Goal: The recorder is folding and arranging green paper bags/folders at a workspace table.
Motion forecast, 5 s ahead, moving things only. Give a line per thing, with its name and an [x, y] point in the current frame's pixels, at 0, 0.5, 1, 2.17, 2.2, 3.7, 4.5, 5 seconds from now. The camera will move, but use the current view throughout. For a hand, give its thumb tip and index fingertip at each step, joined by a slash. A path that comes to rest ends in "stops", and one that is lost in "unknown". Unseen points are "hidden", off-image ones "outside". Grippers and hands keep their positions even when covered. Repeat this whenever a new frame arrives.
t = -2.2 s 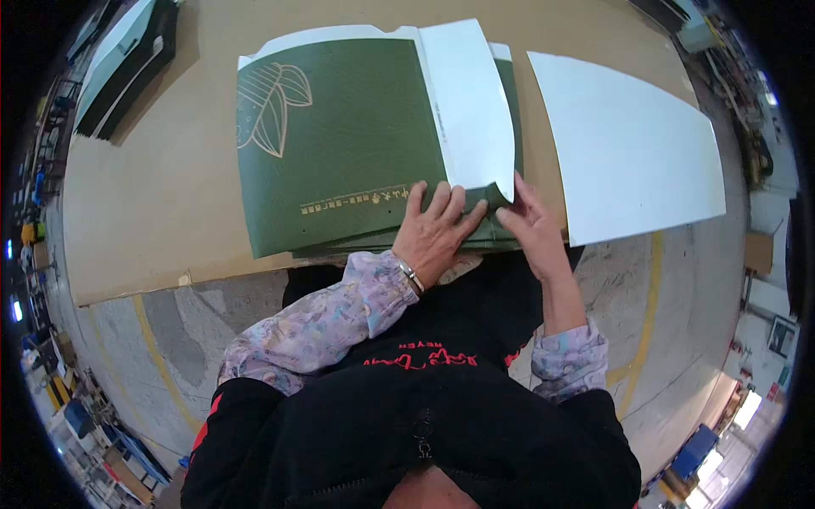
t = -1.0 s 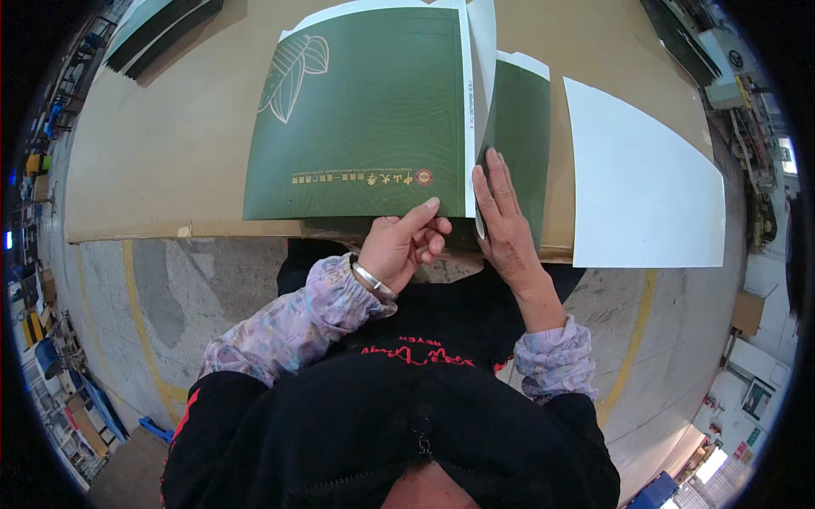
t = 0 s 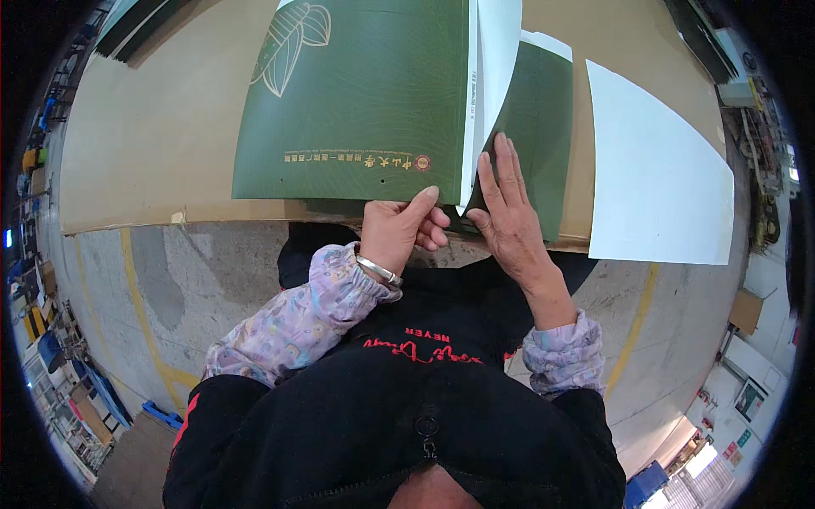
left hand: [430, 188]/[440, 215] [437, 196]/[441, 226] [440, 199]/[444, 216] [440, 203]/[445, 223] [441, 202]/[446, 223] [444, 201]/[450, 225] [452, 208]/[456, 235] [437, 169]/[421, 107]

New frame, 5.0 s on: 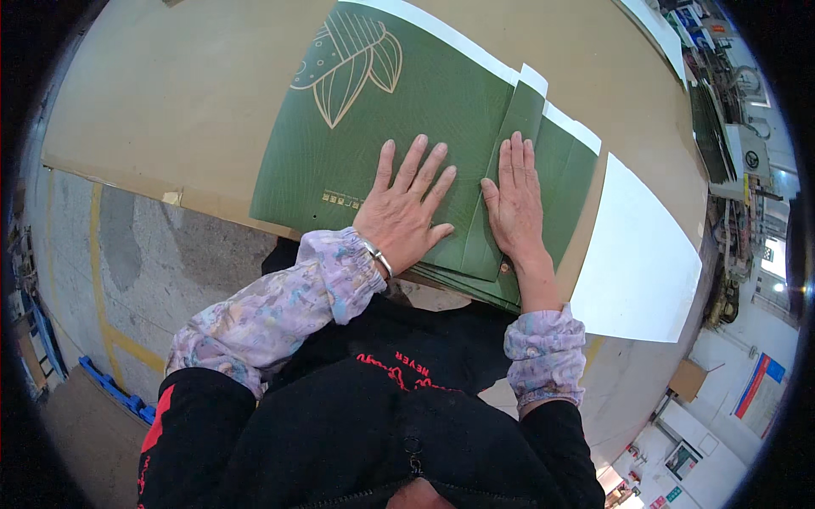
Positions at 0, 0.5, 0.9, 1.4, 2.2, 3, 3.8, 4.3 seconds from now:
green paper bag with gold print and white inside: [397, 143] [403, 143] [403, 144] [402, 143] [398, 150] [396, 156] [405, 135] [456, 157]
left hand: [449, 232]/[452, 172] [451, 233]/[455, 177] [449, 235]/[453, 177] [450, 239]/[453, 181] [445, 241]/[449, 183] [435, 225]/[443, 179] [347, 163]/[330, 96] [373, 174]/[360, 106]

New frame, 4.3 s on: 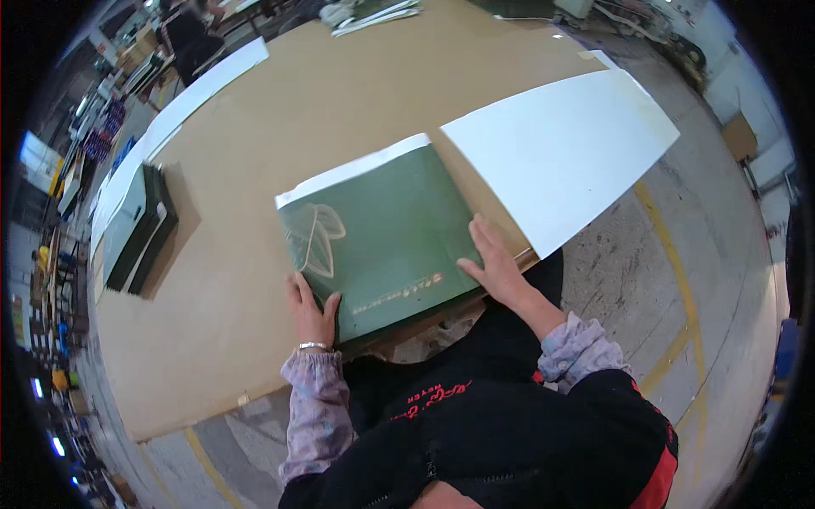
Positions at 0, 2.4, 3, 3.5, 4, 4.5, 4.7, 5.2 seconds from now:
green paper bag with gold print and white inside: [379, 239] [438, 190] stops
green paper bag with gold print and white inside: [567, 153] [363, 230] [361, 233] [355, 232] [422, 195] [399, 207] [359, 229] [343, 250]
left hand: [335, 298]/[293, 273] [320, 314]/[305, 313] [334, 324]/[351, 317] [361, 302]/[339, 294] [415, 284]/[381, 237] [422, 292]/[394, 238] [397, 330]/[367, 284] [434, 327]/[406, 271]
right hand: [462, 262]/[474, 220] [417, 261]/[416, 230] [415, 261]/[405, 222] [412, 265]/[404, 224] [440, 247]/[429, 242] [412, 264]/[402, 263] [382, 289]/[375, 289] [430, 271]/[417, 269]

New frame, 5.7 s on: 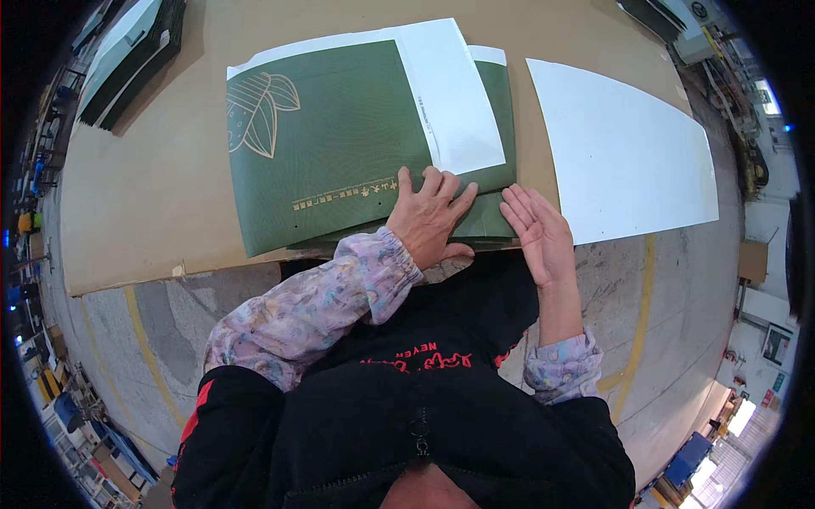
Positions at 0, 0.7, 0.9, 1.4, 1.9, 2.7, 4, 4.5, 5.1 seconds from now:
green paper bag with gold print and white inside: [357, 134] [349, 127] [350, 118] [328, 128] [313, 139] [309, 152] [314, 158] stops
left hand: [467, 253]/[474, 186] [471, 255]/[465, 194] [471, 247]/[464, 187] [442, 262]/[438, 266] [390, 190]/[401, 183] [400, 208]/[409, 232] [406, 210]/[412, 242] [408, 211]/[415, 245] [410, 216]/[413, 243]
right hand: [539, 198]/[525, 188] [470, 193]/[487, 139] [468, 181]/[482, 119] [468, 200]/[462, 141] [459, 206]/[445, 147] [437, 222]/[419, 160] [433, 227]/[411, 166] [433, 199]/[414, 151] [431, 166]/[414, 123]

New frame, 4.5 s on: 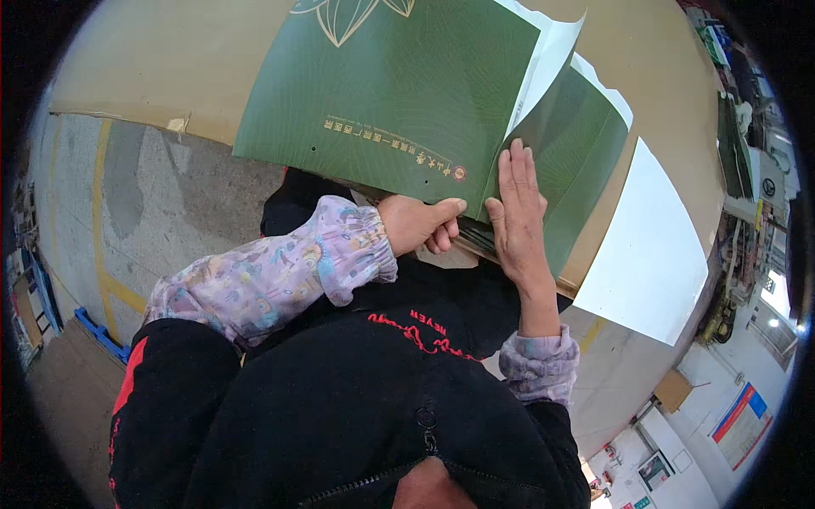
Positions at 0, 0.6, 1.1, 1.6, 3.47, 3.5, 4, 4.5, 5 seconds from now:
left hand: [462, 201]/[449, 235] [461, 206]/[449, 233] [461, 208]/[450, 234] [461, 209]/[450, 237] [465, 208]/[451, 242] [465, 207]/[451, 241] [493, 224]/[505, 169] [447, 164]/[453, 103] [439, 166]/[445, 108]
right hand: [489, 202]/[505, 151] [505, 170]/[521, 125] [505, 159]/[524, 118] [503, 156]/[519, 115] unknown

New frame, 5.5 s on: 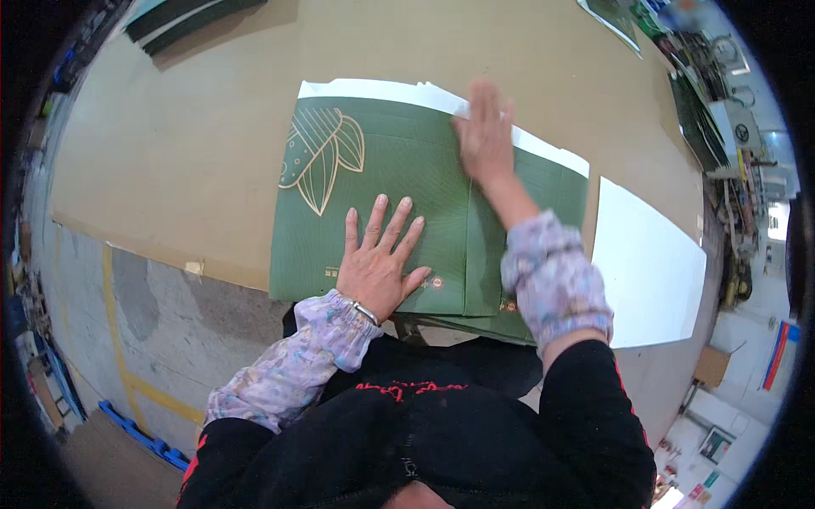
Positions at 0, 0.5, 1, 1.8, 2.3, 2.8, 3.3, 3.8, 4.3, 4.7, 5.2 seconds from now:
green paper bag with gold print and white inside: [388, 201] [414, 229] [514, 261] [464, 357] stops
green paper bag with gold print and white inside: [649, 265] [649, 265] [649, 265] [643, 280] [587, 226] [467, 198] [448, 194] [457, 201] [454, 217] [433, 186] [450, 195]
left hand: [425, 273]/[421, 223] [330, 229]/[304, 182] [392, 247]/[375, 192] [459, 325]/[494, 293] [416, 264]/[413, 227] [286, 219]/[292, 200] [402, 294]/[421, 277] [433, 271]/[410, 255] [265, 227]/[249, 217] [368, 294]/[386, 289] [427, 282]/[415, 271]
right hand: [456, 117]/[474, 83] [452, 253]/[492, 215] [517, 280]/[546, 260] [592, 331]/[592, 323] [382, 278]/[391, 234] [517, 313]/[513, 285] [490, 300]/[503, 291] [490, 284]/[507, 247] unknown

